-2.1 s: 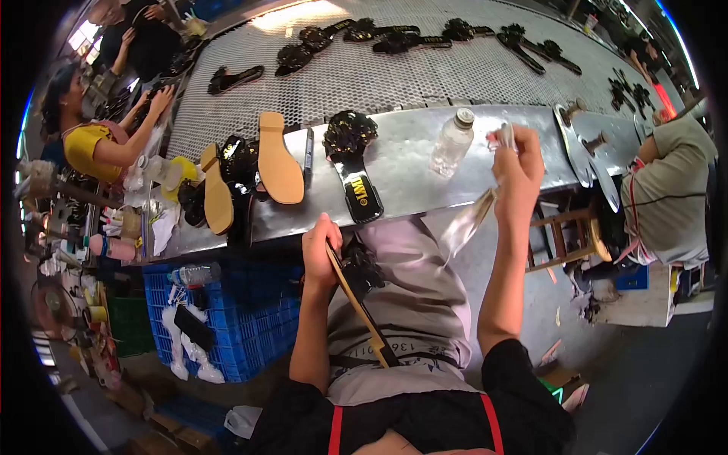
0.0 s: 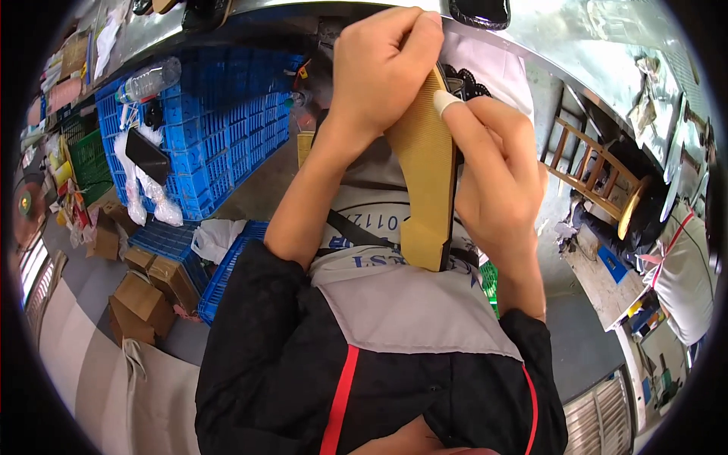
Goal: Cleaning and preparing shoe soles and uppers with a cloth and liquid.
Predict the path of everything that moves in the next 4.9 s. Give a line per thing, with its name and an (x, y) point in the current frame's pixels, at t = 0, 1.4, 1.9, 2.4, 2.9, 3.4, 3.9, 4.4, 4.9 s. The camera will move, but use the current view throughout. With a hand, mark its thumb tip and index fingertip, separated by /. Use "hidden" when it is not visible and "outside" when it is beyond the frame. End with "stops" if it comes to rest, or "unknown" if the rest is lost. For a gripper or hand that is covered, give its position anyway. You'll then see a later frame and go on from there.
white cleaning cloth: (446, 105) (462, 140) (464, 123) (457, 115) (445, 130) (446, 144) (451, 141) (457, 146) (458, 142)
left hand: (432, 16)/(413, 47) (438, 29)/(417, 55) (439, 24)/(416, 49) (433, 23)/(409, 51) (416, 19)/(403, 53) (419, 23)/(403, 57) (431, 30)/(408, 60) (431, 27)/(406, 62) (435, 22)/(417, 62)
right hand: (480, 156)/(451, 121) (476, 164)/(461, 131) (475, 157)/(458, 122) (470, 150)/(457, 117) (458, 157)/(448, 125) (455, 162)/(449, 137) (470, 162)/(453, 133) (461, 170)/(461, 141) (474, 169)/(455, 140)

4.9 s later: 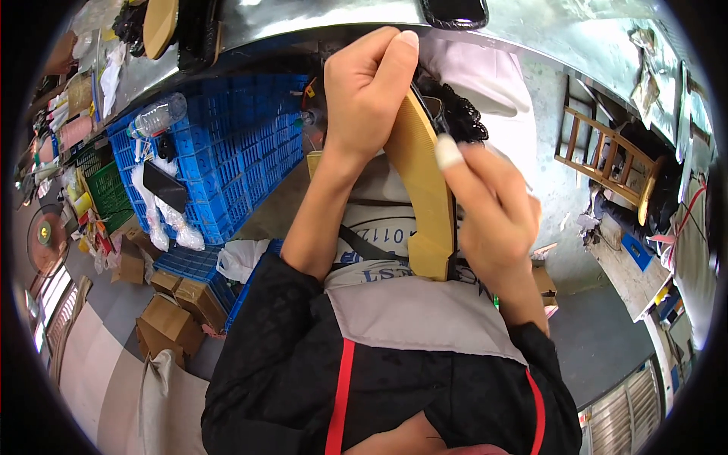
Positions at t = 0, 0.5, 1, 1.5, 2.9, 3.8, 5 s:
black flower sandal with tan sole: (428, 171) (423, 160) (430, 157) (404, 155) (441, 145) (462, 153) (473, 154)
white cleaning cloth: (447, 151) (451, 191) (490, 174) (649, 88) (630, 56) (494, 110) (500, 113)
left hand: (404, 35)/(395, 77) (399, 34)/(395, 71) (415, 32)/(407, 67) (364, 29)/(372, 68) (435, 42)/(463, 60) (463, 69)/(468, 70) (462, 62)/(474, 66)
right hand: (468, 176)/(443, 150) (478, 202)/(457, 181) (492, 185)/(495, 161) unknown

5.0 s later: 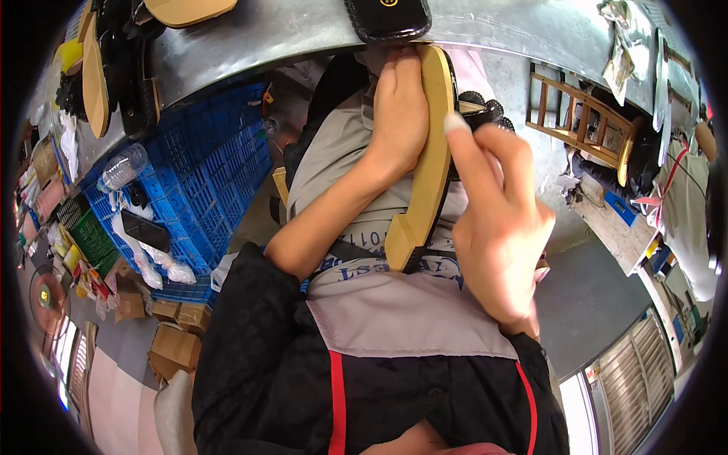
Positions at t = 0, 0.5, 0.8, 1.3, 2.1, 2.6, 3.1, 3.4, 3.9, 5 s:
white cleaning cloth: (455, 123) (459, 117) (454, 136) (459, 146) (461, 144) (462, 119) (465, 114) (463, 114) (464, 113) (495, 214)
left hand: (412, 62)/(426, 62) (409, 54)/(433, 64) (408, 55)/(430, 59) (405, 50)/(428, 58) (405, 51)/(431, 59) (404, 53)/(424, 60) (404, 56)/(426, 62) (403, 54)/(426, 58) (407, 51)/(429, 56) (443, 59)/(425, 47)
right hand: (488, 181)/(455, 130) (492, 174)/(461, 124) (483, 199)/(454, 140) (464, 197)/(460, 151) (482, 204)/(455, 158) (482, 193)/(457, 144) (489, 183)/(463, 139) (482, 181)/(463, 136) (485, 176)/(460, 130) (504, 222)/(502, 204)

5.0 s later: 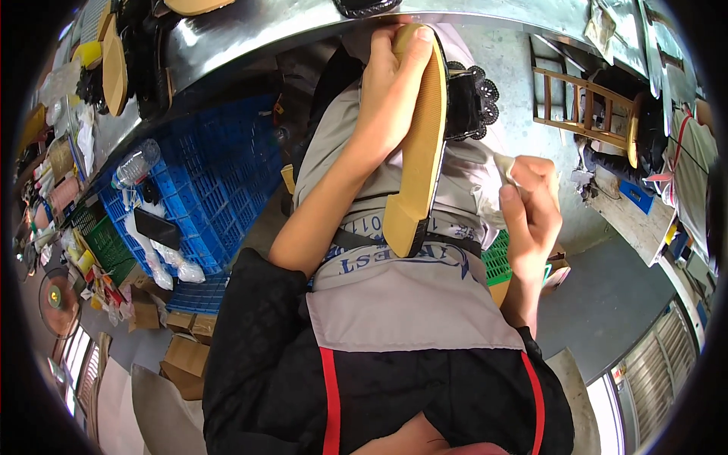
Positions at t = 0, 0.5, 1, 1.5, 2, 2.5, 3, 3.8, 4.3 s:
black flower sandal with tan sole: (428, 139) (407, 154) (399, 157) (399, 161) (412, 150) (416, 224) (423, 162) (416, 120) (392, 145)
white cleaning cloth: (498, 182) (452, 159) (443, 130) (415, 120) (471, 173) (301, 66) (215, 115) (104, 227) (609, 33)
left hand: (423, 33)/(411, 32) (389, 49)/(381, 43) (379, 42)/(379, 57) (377, 32)/(387, 57) (385, 22)/(392, 50) (384, 54)/(382, 70) (389, 43)/(401, 55) (374, 28)/(392, 58) (343, 23)/(365, 57)
right hand: (510, 192)/(504, 170) (470, 176)/(447, 161) (476, 149)/(433, 126) (449, 149)/(405, 138) (491, 174)/(461, 160) (339, 102)/(304, 93) unknown

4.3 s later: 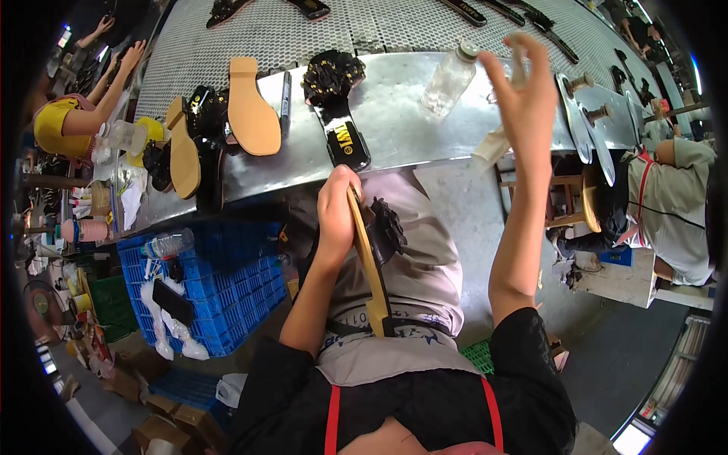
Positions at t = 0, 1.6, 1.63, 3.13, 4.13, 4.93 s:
white cleaning cloth: (496, 139) (417, 222) (418, 223) (391, 248) (386, 253) (386, 260)
left hand: (341, 170)/(354, 193) (335, 168)/(342, 186) (338, 165)/(342, 182) (335, 170)/(339, 187) (331, 175)/(344, 190) (338, 181)/(350, 199)
right hand: (490, 55)/(517, 41) (397, 233)/(401, 200) (397, 237)/(401, 204) (406, 255)/(385, 246) (410, 266)/(378, 252) (413, 277)/(382, 262)

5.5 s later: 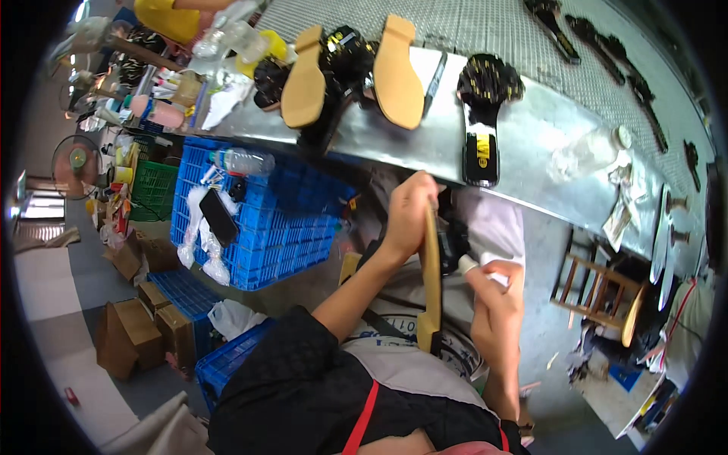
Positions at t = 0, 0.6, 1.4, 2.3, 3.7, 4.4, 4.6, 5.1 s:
black flower sandal with tan sole: (436, 264) (303, 164) (324, 229) (440, 261) (457, 274) stops
white cleaning cloth: (472, 267) (464, 237) (453, 199) (573, 192) (473, 271) (472, 281) (467, 265) (470, 277)
clear plastic bottle of liquid: (587, 155) (587, 155) (587, 155) (595, 136) (585, 154) (585, 154) hidden hidden
second black flower sandal with tan sole: (397, 74) (389, 61) (421, 80) (424, 88) (424, 88) hidden hidden hidden
left hand: (426, 181)/(428, 202) (282, 92)/(288, 98) (264, 128)/(279, 144) (449, 163)/(447, 187) (467, 184)/(475, 200) (448, 176)/(457, 192) stops
right hand: (481, 288)/(467, 267) (389, 110)/(406, 78) (458, 119)/(467, 114) (642, 165)/(637, 168) (490, 299)/(469, 267) (487, 306)/(468, 273) (477, 300)/(463, 268) (485, 309)/(466, 274)

